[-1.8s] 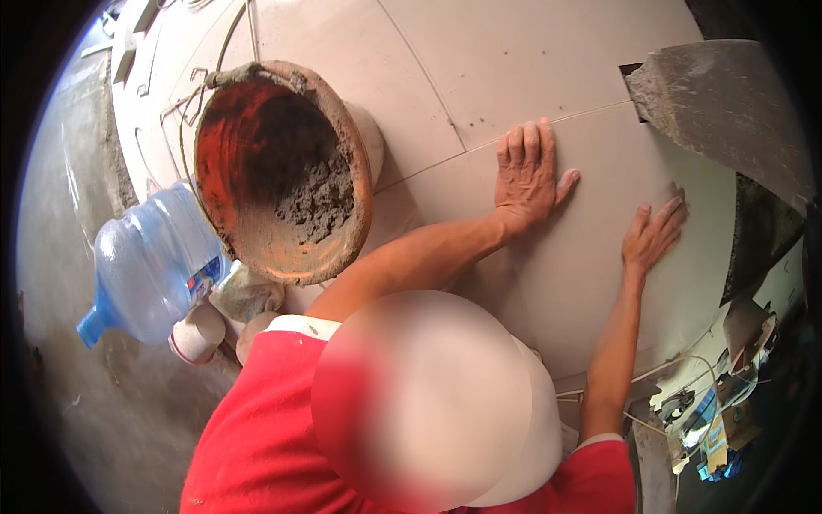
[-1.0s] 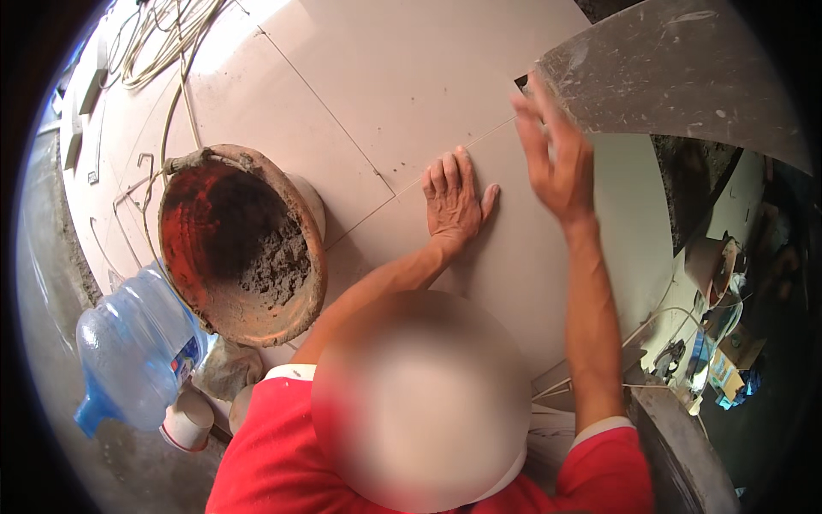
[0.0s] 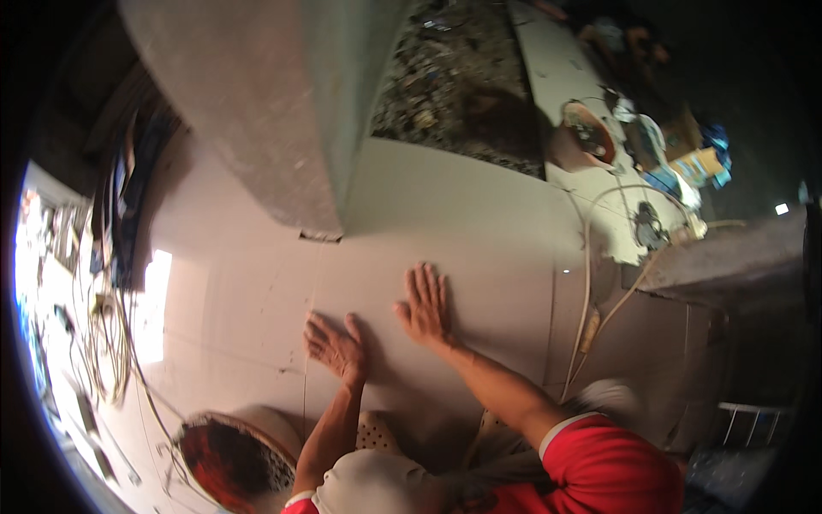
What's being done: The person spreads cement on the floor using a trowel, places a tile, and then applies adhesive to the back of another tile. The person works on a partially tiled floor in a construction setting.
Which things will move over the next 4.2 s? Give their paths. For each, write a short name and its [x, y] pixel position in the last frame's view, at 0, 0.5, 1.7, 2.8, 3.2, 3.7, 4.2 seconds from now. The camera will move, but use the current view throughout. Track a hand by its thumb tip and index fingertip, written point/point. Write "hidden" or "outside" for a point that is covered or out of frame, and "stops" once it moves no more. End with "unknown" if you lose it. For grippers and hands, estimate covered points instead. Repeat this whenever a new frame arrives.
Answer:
left hand: [349, 320]/[309, 318] [356, 306]/[326, 290] [372, 306]/[334, 299] [370, 307]/[332, 300] [364, 312]/[325, 303] [360, 309]/[320, 299] [380, 331]/[334, 304]
right hand: [397, 307]/[412, 272] [417, 337]/[431, 306] [442, 299]/[453, 270] [413, 302]/[424, 266] [406, 290]/[421, 250] [385, 304]/[393, 263] [427, 317]/[443, 274]

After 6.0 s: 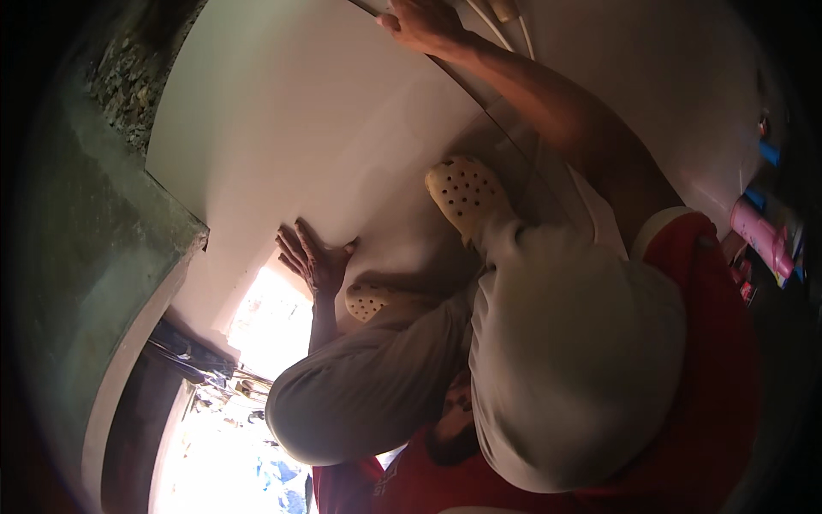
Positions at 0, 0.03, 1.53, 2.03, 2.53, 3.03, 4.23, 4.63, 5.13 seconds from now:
left hand: [355, 245]/[295, 222] [355, 245]/[295, 222] [364, 241]/[306, 218] [363, 239]/[306, 219] [365, 233]/[307, 211] unknown
right hand: [379, 27]/[388, 10] [381, 21]/[394, 12] [233, 85]/[221, 44] [304, 169]/[271, 125] [336, 210]/[294, 178] [345, 209]/[303, 184] [165, 159]/[136, 133] [232, 140]/[209, 114] [276, 105]/[256, 70]

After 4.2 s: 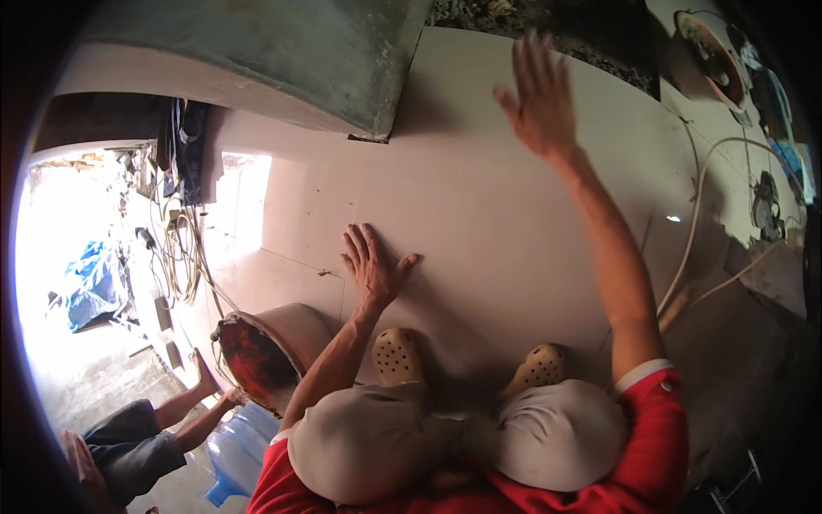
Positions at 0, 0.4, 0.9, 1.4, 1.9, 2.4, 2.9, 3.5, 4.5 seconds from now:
large notched beige floor tile: [501, 186] [501, 186] [501, 186] [504, 193] [504, 189] [505, 183] [510, 196] [507, 188] [576, 210]
left hand: [417, 259]/[360, 224] [414, 258]/[360, 225] [411, 254]/[356, 220] [374, 256]/[339, 247] [349, 245]/[337, 248] [349, 245]/[340, 251] [327, 221]/[344, 231] [339, 223]/[345, 232] [388, 245]/[399, 276]
right hand: [492, 87]/[516, 39] [491, 142]/[510, 106] [541, 185]/[568, 154] [582, 329]/[613, 321] [590, 313]/[606, 312] [609, 304]/[615, 311] [602, 302]/[602, 301] [641, 235]/[646, 243] [743, 260]/[741, 260]

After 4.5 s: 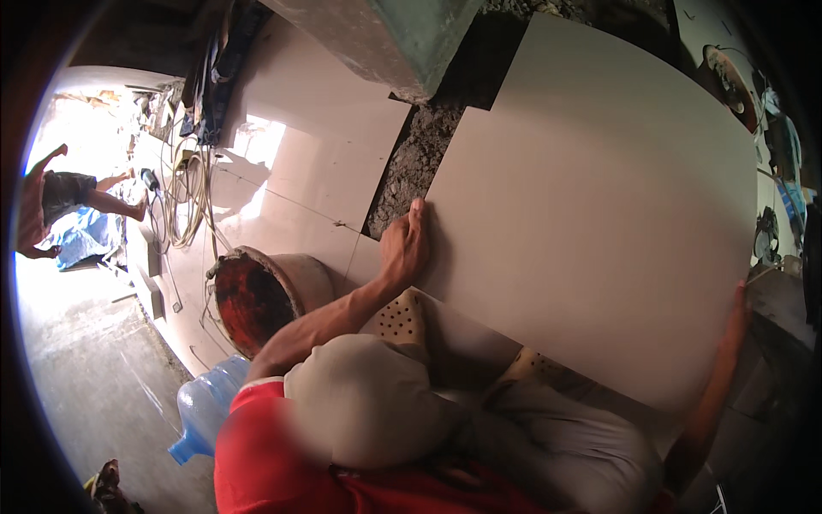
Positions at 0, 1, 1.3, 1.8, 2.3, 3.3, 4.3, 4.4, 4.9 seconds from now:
large notched beige floor tile: [591, 206] [568, 510] outside outside outside hidden outside outside hidden
left hand: [416, 200]/[417, 237] outside outside outside unknown
right hand: [741, 278]/[738, 281] [705, 476]/[703, 478] outside outside outside unknown

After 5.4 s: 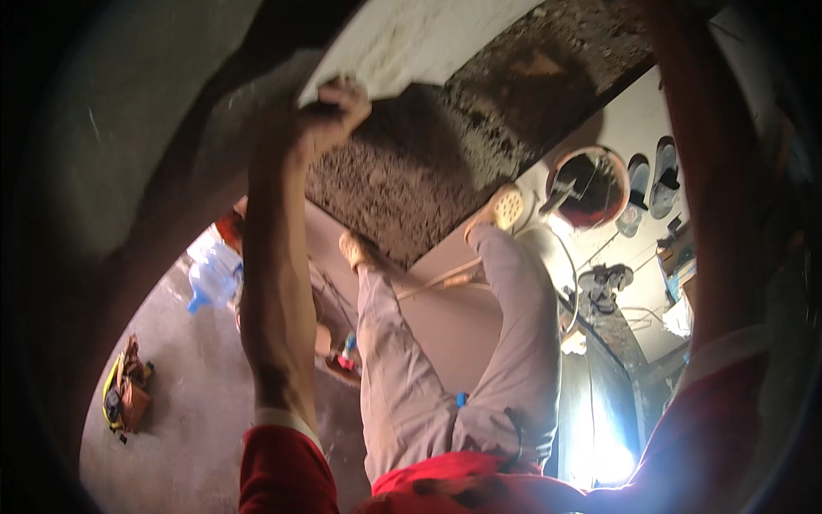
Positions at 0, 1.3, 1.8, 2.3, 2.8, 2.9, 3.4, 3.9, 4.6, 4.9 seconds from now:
large notched beige floor tile: [417, 39] [411, 101] hidden hidden hidden hidden hidden hidden hidden hidden
wooden-handled trowel: [475, 274] [475, 274] [475, 274] [475, 274] [475, 274] [477, 272] [465, 290] [402, 277] [375, 270] [362, 260]
left hand: [315, 82]/[335, 75] [325, 154]/[347, 162] [299, 325]/[295, 310] [269, 349]/[262, 349] [307, 230]/[304, 229] [309, 219]/[304, 217] [308, 205]/[298, 199] [314, 205]/[305, 196] stops

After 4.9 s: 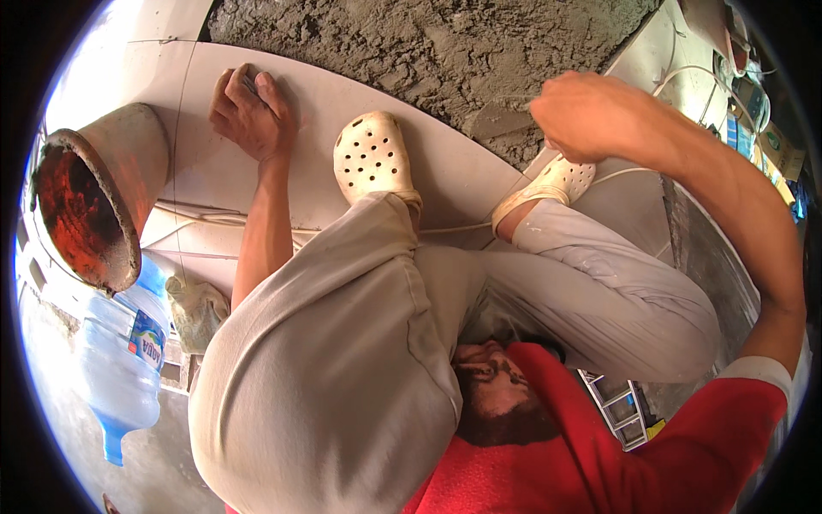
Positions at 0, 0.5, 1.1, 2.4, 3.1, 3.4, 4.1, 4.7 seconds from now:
wooden-handled trowel: [529, 118] [544, 85] [572, 92] [613, 111] [609, 149] [628, 122] [638, 126] [630, 122]
left hand: [269, 76]/[249, 67] [267, 79]/[249, 68] [264, 78]/[243, 69] [269, 79]/[242, 72] [292, 79]/[236, 66] [288, 93]/[233, 71] stops
right hand: [566, 137]/[576, 130] [585, 111]/[605, 105] [586, 112]/[602, 102] [612, 123]/[611, 104] [561, 128]/[562, 119] [581, 102]/[579, 99] [590, 102]/[585, 98] [567, 94]/[565, 96]

